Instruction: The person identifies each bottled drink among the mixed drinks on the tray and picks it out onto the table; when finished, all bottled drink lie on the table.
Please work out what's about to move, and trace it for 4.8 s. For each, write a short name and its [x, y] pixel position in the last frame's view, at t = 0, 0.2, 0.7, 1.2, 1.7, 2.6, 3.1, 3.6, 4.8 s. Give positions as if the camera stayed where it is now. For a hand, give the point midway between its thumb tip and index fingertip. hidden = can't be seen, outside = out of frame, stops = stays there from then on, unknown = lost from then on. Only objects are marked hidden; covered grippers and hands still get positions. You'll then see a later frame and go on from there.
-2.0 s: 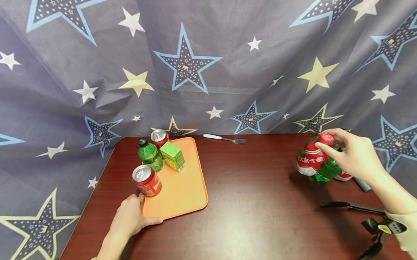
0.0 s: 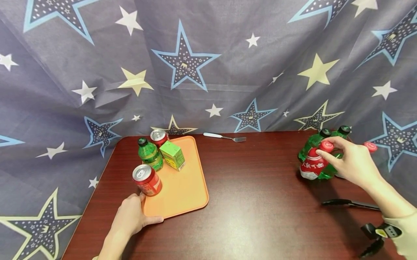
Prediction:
red bottle with red cap: [315, 162] [314, 162] [311, 164] [307, 165] stops
right hand: [316, 148] [316, 148] [311, 149] [308, 150] [307, 150] [297, 146] [280, 132] [257, 126] [204, 129]

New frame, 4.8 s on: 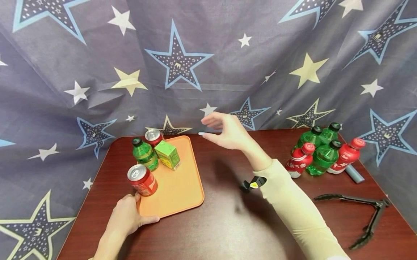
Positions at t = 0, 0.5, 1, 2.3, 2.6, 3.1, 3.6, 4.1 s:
green bottle with black cap: [145, 155] [145, 155] [145, 155] [143, 156] [143, 156] [144, 147] [150, 127] [194, 108]
right hand: [199, 128] [176, 132] [154, 137] [130, 141] [132, 143] [134, 133] [144, 111] [188, 89]

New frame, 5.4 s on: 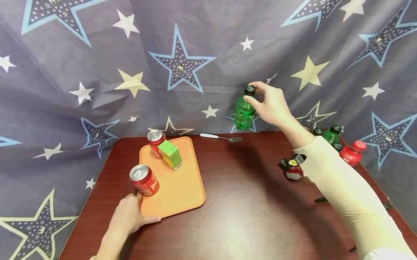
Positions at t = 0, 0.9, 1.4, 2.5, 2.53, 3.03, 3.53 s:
green bottle with black cap: [246, 110] [269, 120] [277, 126] [290, 139] [290, 140] [290, 144] [290, 146]
right hand: [242, 93] [267, 101] [275, 110] [287, 125] [288, 126] [288, 131] [288, 133]

